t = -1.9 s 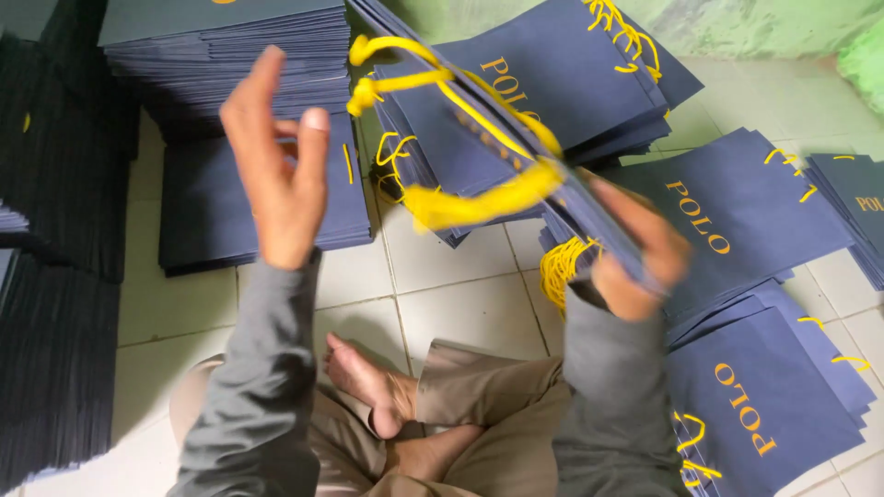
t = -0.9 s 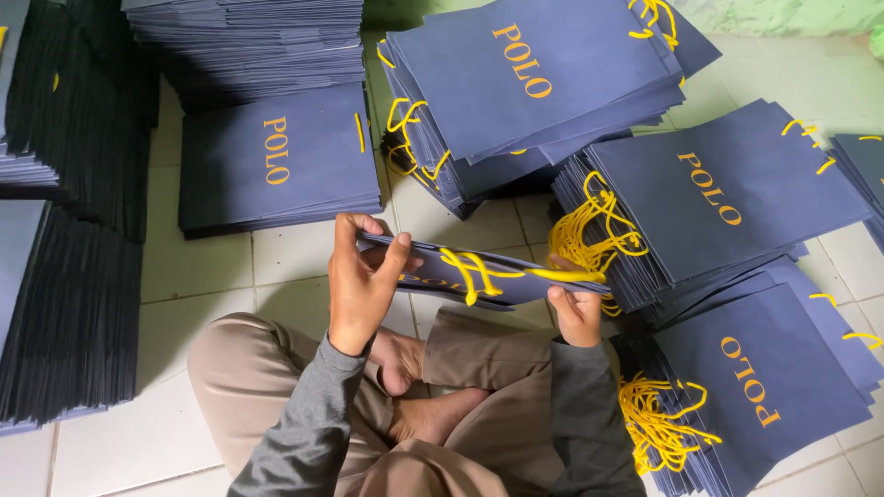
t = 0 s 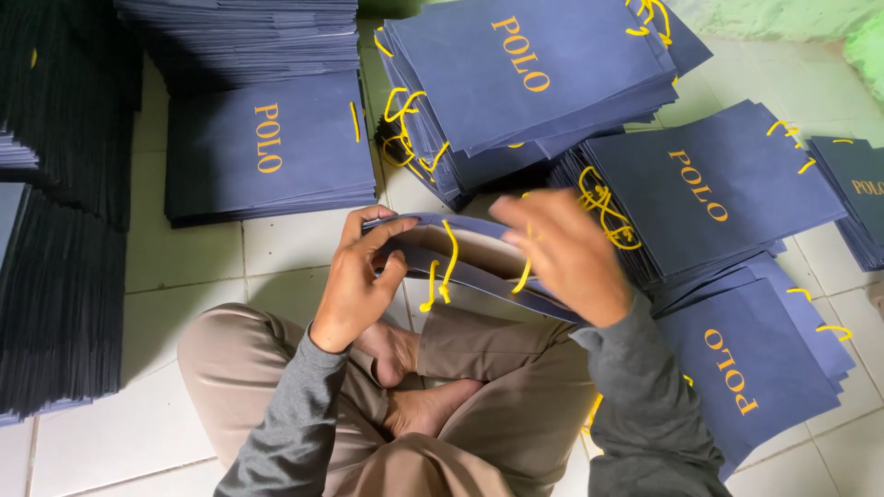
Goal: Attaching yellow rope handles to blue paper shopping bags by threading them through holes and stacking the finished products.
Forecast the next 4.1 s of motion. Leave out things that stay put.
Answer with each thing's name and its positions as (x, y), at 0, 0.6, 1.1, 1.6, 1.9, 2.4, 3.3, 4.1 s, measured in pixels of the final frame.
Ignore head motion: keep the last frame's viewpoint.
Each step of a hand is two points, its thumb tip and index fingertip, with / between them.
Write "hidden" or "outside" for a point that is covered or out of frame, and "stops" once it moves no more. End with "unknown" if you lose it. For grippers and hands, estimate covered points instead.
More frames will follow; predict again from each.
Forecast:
blue POLO paper bag with yellow handles: (467, 262) (463, 264) (447, 247) (461, 265) (462, 265) (461, 257) (465, 246) (367, 165)
left hand: (396, 256)/(414, 221) (393, 263)/(408, 218) (394, 263)/(409, 220) (383, 261)/(401, 218) (385, 259)/(400, 217) (389, 257)/(402, 215) (400, 241)/(399, 215) (151, 233)/(180, 216)
right hand: (508, 234)/(497, 206) (487, 275)/(464, 272) (442, 280)/(437, 269) (505, 228)/(491, 220) (541, 262)/(527, 238) (466, 263)/(430, 253) (512, 288)/(482, 256) (497, 85)/(484, 66)

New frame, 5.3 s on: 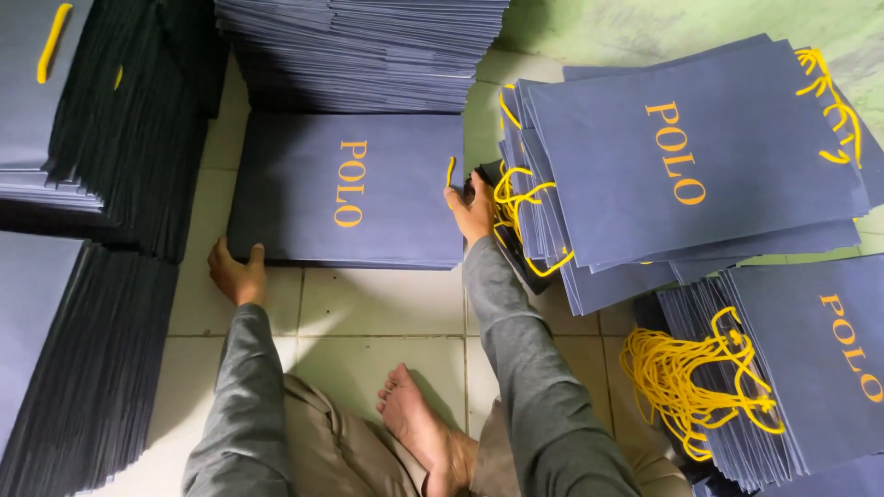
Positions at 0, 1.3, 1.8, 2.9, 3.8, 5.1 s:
left hand: (259, 246)/(224, 237) (255, 242)/(229, 236) (258, 251)/(225, 241) (273, 273)/(230, 238) (280, 271)/(232, 235) (575, 260)/(572, 229)
right hand: (443, 192)/(470, 173) (441, 195)/(470, 194) (453, 187)/(468, 194) (440, 272)/(481, 213) (440, 273)/(462, 212) (788, 212)/(820, 209)

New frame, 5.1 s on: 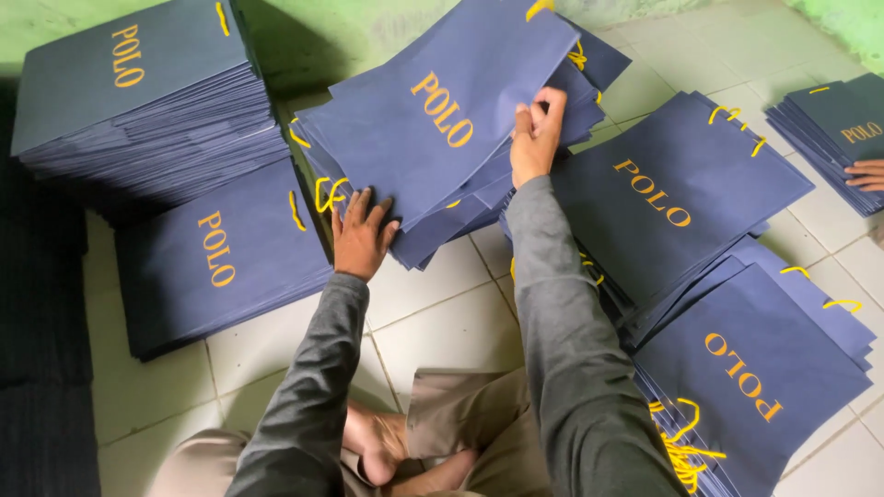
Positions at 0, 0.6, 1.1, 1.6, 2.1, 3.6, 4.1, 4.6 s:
blue POLO paper bag with yellow handles: (445, 104) (370, 352) (405, 378) (414, 371) (399, 330) (386, 433) (394, 422) (399, 422)
left hand: (400, 223)/(388, 200) (242, 362)/(149, 339) (304, 410)/(273, 409) (336, 402)/(362, 388) (341, 339)/(334, 315) (322, 461)/(337, 414) (313, 456)/(317, 400) (333, 460)/(339, 404)
right hand: (520, 114)/(534, 102) (495, 312)/(509, 309) (508, 341)/(516, 320) (429, 433)/(400, 394) (439, 266)/(440, 250) (412, 396)/(398, 387) (453, 444)/(453, 450) (412, 406)/(396, 401)

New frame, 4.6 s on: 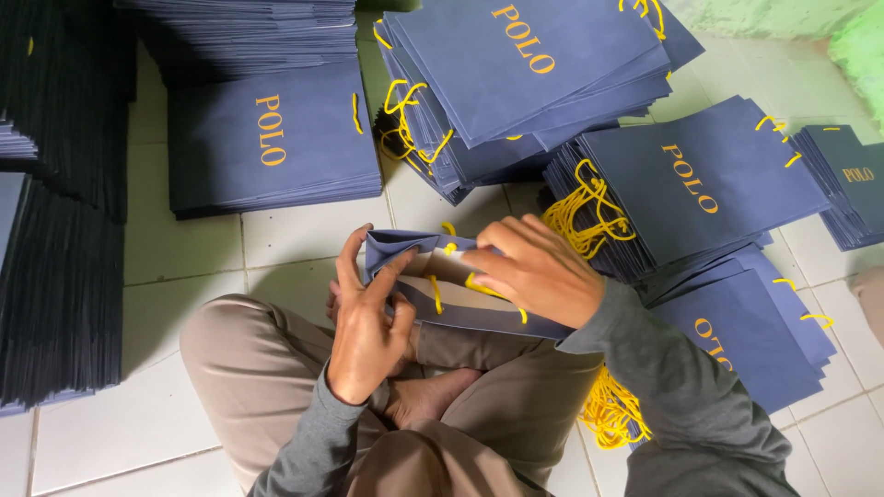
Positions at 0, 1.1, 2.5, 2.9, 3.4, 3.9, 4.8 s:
blue POLO paper bag with yellow handles: (463, 283) (480, 285) (480, 274) (457, 246) (256, 85) (257, 102) (270, 127)
left hand: (395, 304)/(416, 253) (394, 284)/(416, 235) (442, 290)/(427, 235) (389, 212)/(374, 212) (4, 67)/outside (155, 150)/(132, 131) (211, 165)/(169, 143)
right hand: (479, 271)/(467, 262) (531, 259)/(518, 267) (509, 279)/(484, 263) (670, 232)/(630, 195) (410, 226)/(422, 180) (369, 140)/(384, 113) (368, 165)/(379, 131)

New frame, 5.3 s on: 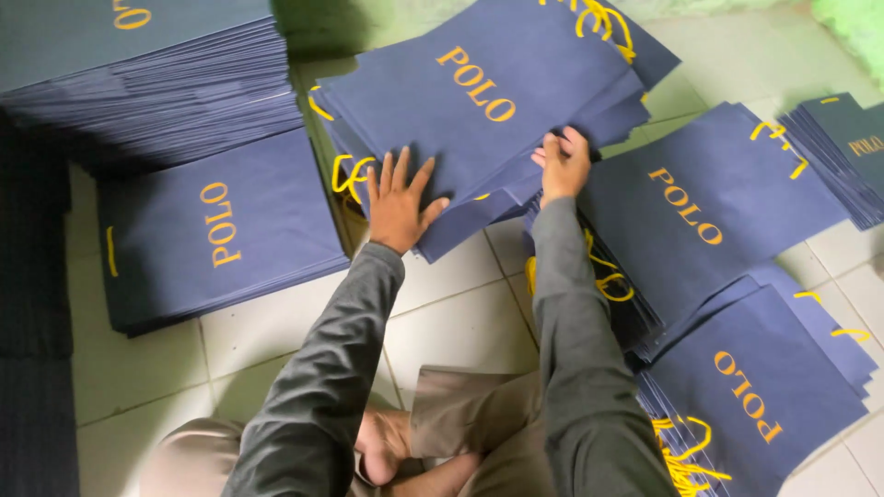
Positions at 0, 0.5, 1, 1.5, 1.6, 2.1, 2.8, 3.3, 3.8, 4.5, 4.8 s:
blue POLO paper bag with yellow handles: (483, 83) (498, 75) (409, 376) (417, 400) (421, 392) (457, 428) (447, 472) (421, 466) (424, 436) (434, 463) (423, 474)
left hand: (447, 203)/(433, 161) (446, 212)/(421, 167) (232, 332)/(178, 269) (282, 404)/(261, 375) (297, 404)/(271, 372) (352, 448)/(368, 442) (350, 458)/(369, 414) (346, 453)/(353, 404) (354, 434)/(339, 391) (362, 453)/(360, 406) (354, 440)/(355, 392)
right hand: (549, 133)/(569, 126) (558, 120)/(579, 110) (546, 380)/(562, 338) (527, 367)/(524, 367) (514, 358)/(518, 352) (558, 396)/(543, 360) (529, 386)/(520, 369) (498, 394)/(477, 384) (493, 446)/(499, 442) (413, 386)/(391, 397) (429, 444)/(411, 448)

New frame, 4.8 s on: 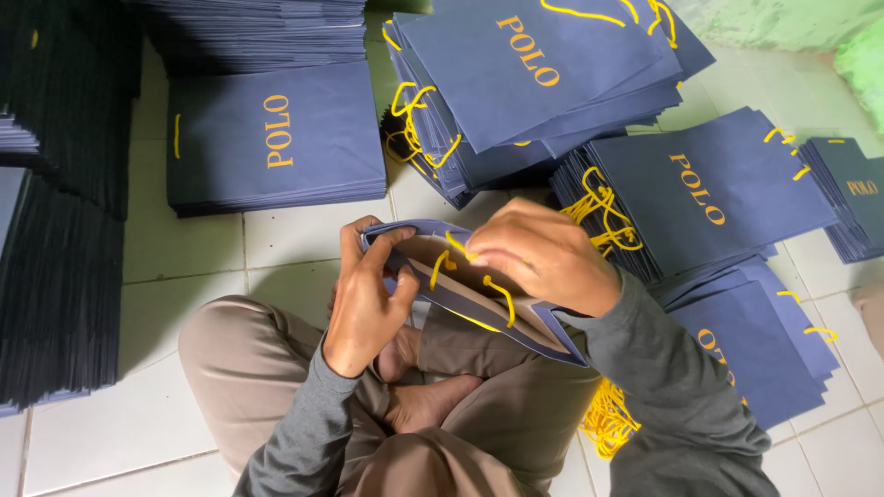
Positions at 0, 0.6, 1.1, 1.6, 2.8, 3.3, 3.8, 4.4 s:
blue POLO paper bag with yellow handles: (467, 286) (478, 302) (479, 305) (478, 300) (226, 60) (283, 124) (282, 128) (283, 109)
left hand: (405, 272)/(412, 232) (399, 276)/(413, 229) (399, 277)/(419, 232) (407, 264)/(421, 228) outside (179, 170)/(165, 160) (192, 196)/(175, 184) (338, 101)/(318, 62)
right hand: (479, 256)/(467, 250) (523, 273)/(508, 272) (470, 282)/(484, 272) (463, 249)/(458, 245) (358, 162)/(374, 129) (379, 149)/(394, 128) (375, 150)/(391, 128) (441, 160)/(444, 145)

